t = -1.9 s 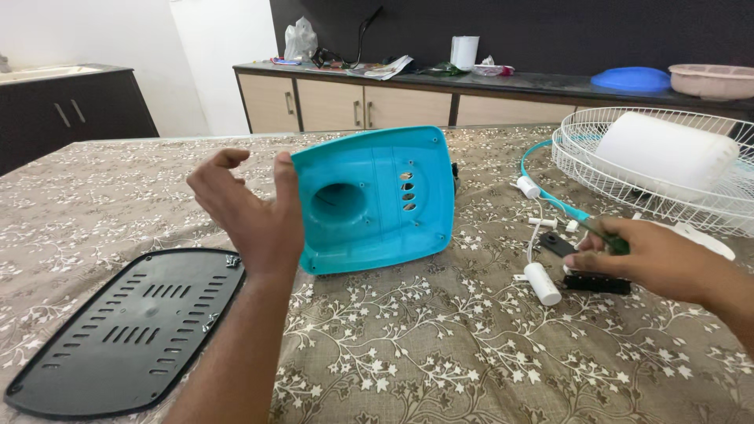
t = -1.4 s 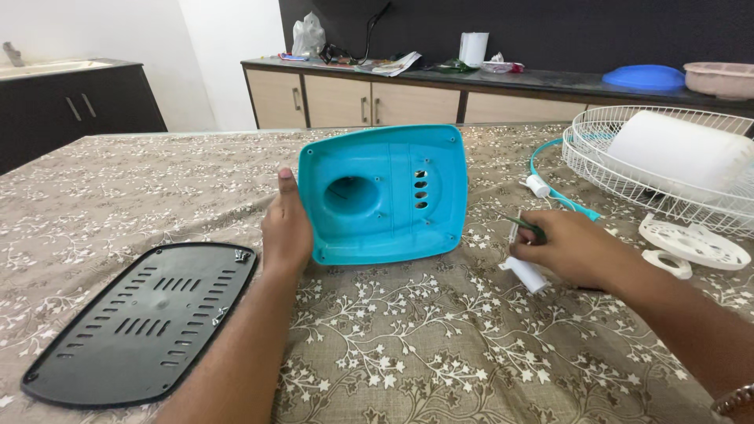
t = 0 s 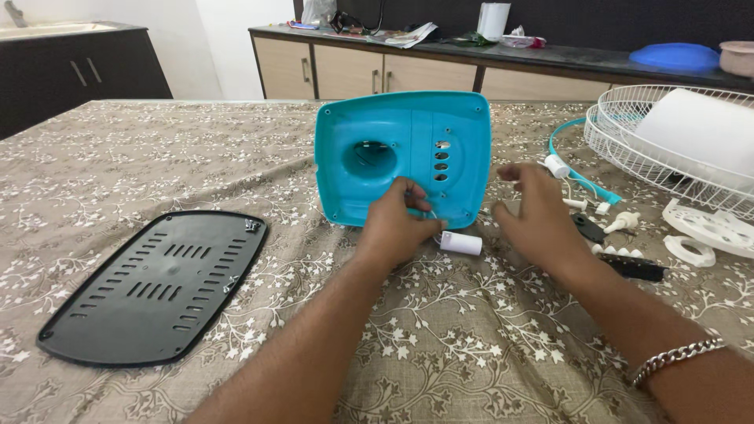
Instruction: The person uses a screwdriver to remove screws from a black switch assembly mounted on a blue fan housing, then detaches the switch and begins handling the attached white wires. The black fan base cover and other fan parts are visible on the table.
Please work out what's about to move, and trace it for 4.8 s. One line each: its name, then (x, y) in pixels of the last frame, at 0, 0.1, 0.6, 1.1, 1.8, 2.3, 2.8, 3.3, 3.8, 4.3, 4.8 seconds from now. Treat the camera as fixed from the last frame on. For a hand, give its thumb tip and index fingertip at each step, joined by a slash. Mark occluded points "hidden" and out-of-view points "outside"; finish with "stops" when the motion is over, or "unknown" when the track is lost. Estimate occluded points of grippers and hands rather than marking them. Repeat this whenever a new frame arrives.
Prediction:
white cylindrical capacitor with two wires: (461, 244) (459, 243) (427, 218) (432, 243) (455, 257) (460, 264) (449, 252) (454, 263) hidden hidden hidden
left hand: (445, 225)/(420, 197) (439, 228)/(418, 193) (409, 179)/(408, 165) (404, 193)/(405, 191) (411, 208)/(412, 186) (400, 209)/(403, 203) (408, 213)/(411, 194) (406, 215)/(408, 208) (409, 216)/(408, 189) (404, 214)/(404, 204) (402, 208)/(403, 192)
right hand: (496, 205)/(502, 172) (491, 190)/(505, 169) (418, 192)/(410, 175) (432, 186)/(422, 191) (427, 202)/(419, 206) (426, 205)/(422, 210) (423, 212)/(419, 207) (419, 212)/(417, 214) (428, 203)/(423, 209) (423, 209)/(417, 213) (431, 209)/(430, 206)

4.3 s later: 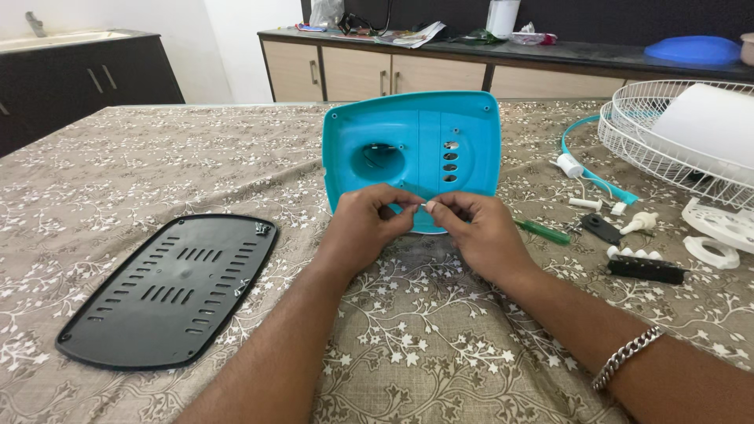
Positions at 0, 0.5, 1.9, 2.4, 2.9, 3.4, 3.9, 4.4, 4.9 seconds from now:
left hand: (413, 212)/(412, 202) (411, 205)/(411, 190) (408, 210)/(416, 203) (423, 215)/(419, 223) (423, 217)/(422, 223) (406, 191)/(415, 209) (421, 210)/(420, 218) (406, 188)/(408, 198) (418, 215)/(415, 223)
right hand: (433, 207)/(426, 211) (440, 206)/(439, 204) (442, 211)/(440, 209) (435, 223)/(437, 213) (436, 227)/(439, 215) (443, 217)/(442, 211) (437, 222)/(436, 211) (430, 214)/(426, 217) (430, 225)/(430, 214)

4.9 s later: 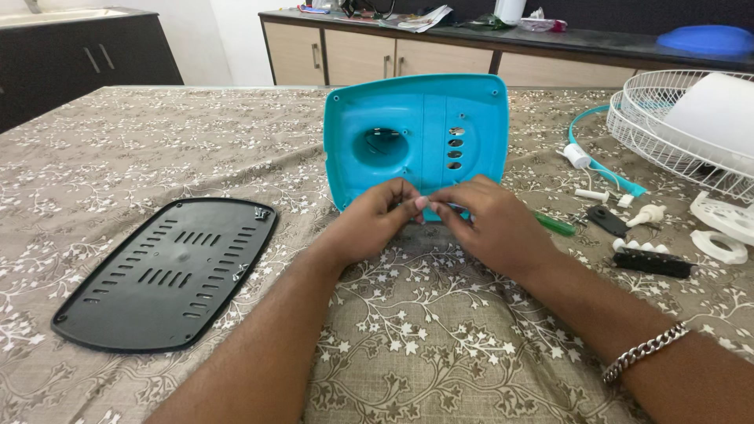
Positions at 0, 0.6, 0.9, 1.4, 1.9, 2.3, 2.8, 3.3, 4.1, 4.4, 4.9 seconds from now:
white cylindrical capacitor with two wires: hidden (487, 204) (483, 211) (485, 248) (482, 212) (488, 248) (482, 209) (488, 251) (479, 208) (482, 245) (478, 213)
left hand: (423, 202)/(419, 211) (413, 175)/(421, 190) (420, 193)/(431, 209) (422, 196)/(419, 192) (424, 194)/(430, 208) (427, 201)/(423, 200) (412, 179)/(421, 208) (426, 205)/(422, 202) (427, 194)/(428, 205) (424, 187)/(420, 194) (423, 198)/(424, 214)
right hand: (435, 212)/(435, 202) (450, 202)/(448, 192) (441, 208)/(440, 194) (446, 197)/(436, 206) (442, 206)/(440, 193) (443, 196)/(438, 209) (443, 204)/(441, 192) (439, 204)/(444, 216) (442, 204)/(443, 203) (444, 195)/(445, 206) (440, 208)/(440, 196)

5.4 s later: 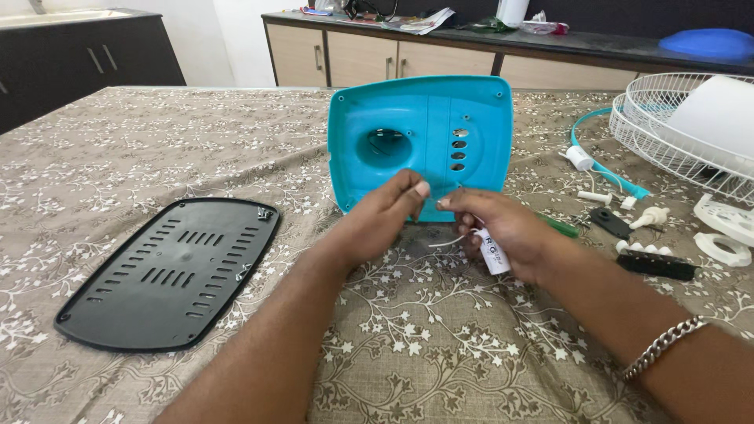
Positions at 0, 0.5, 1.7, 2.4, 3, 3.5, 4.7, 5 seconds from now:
white cylindrical capacitor with two wires: (491, 252) (480, 215) (495, 250) (484, 233) (462, 241) (478, 235) (488, 208) (487, 209)
left hand: (423, 189)/(423, 202) (422, 200)/(426, 214) (428, 208)/(429, 211) (445, 218)/(445, 204) (426, 196)/(425, 186) (431, 195)/(434, 186) (427, 200)/(426, 189) (423, 200)/(421, 193)
right hand: (450, 203)/(458, 213) (442, 214)/(441, 202) (444, 206)/(438, 213) (474, 167)/(464, 179) (440, 201)/(428, 200) (446, 190)/(438, 192) (447, 199)/(445, 194) (446, 198)/(443, 195)

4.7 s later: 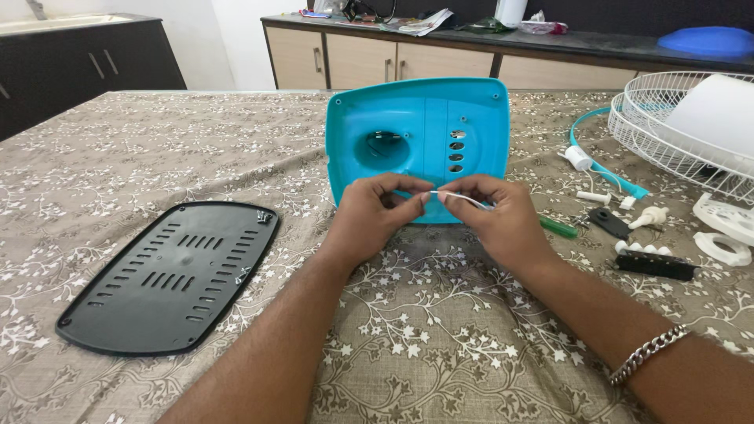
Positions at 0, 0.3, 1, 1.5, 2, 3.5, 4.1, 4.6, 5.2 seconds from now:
white cylindrical capacitor with two wires: (488, 210) (487, 211) (490, 207) (483, 212) (486, 243) (488, 210) (488, 250) (488, 212) (483, 251)
left hand: (426, 202)/(426, 191) (422, 202)/(421, 194) (430, 200)/(436, 190) (426, 195)/(433, 196) (432, 200)/(433, 180) (413, 182)/(430, 215) (434, 198)/(428, 192) (417, 184)/(433, 214) (430, 208)/(427, 204)
right hand: (447, 200)/(444, 196) (446, 200)/(442, 197) (453, 202)/(451, 191) (444, 206)/(442, 192) (452, 188)/(453, 197) (450, 213)/(448, 197) (450, 196)/(451, 207) (447, 216)/(448, 201) (449, 202)/(453, 210)

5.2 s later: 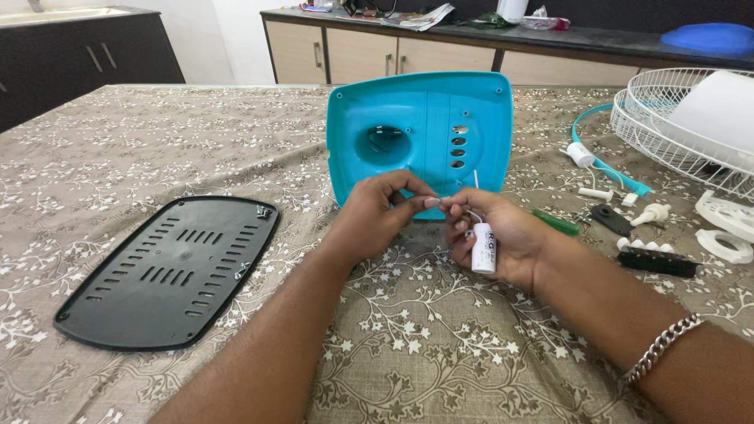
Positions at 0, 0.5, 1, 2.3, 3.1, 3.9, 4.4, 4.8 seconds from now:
white cylindrical capacitor with two wires: (483, 247) (481, 216) (479, 220) (481, 216) (486, 211) (487, 202) (486, 209) (485, 244)
left hand: (430, 204)/(427, 199) (426, 201)/(421, 221) (426, 206)/(420, 218) (422, 201)/(423, 210) (420, 190)/(429, 206) (415, 175)/(433, 196) (426, 202)/(430, 213) (424, 190)/(423, 190)
right hand: (450, 198)/(454, 206) (439, 215)/(442, 200) (437, 222)/(439, 206) (443, 217)/(443, 204) (445, 216)/(447, 200) (444, 197)/(443, 192) (445, 216)/(445, 199) (451, 192)/(454, 202)

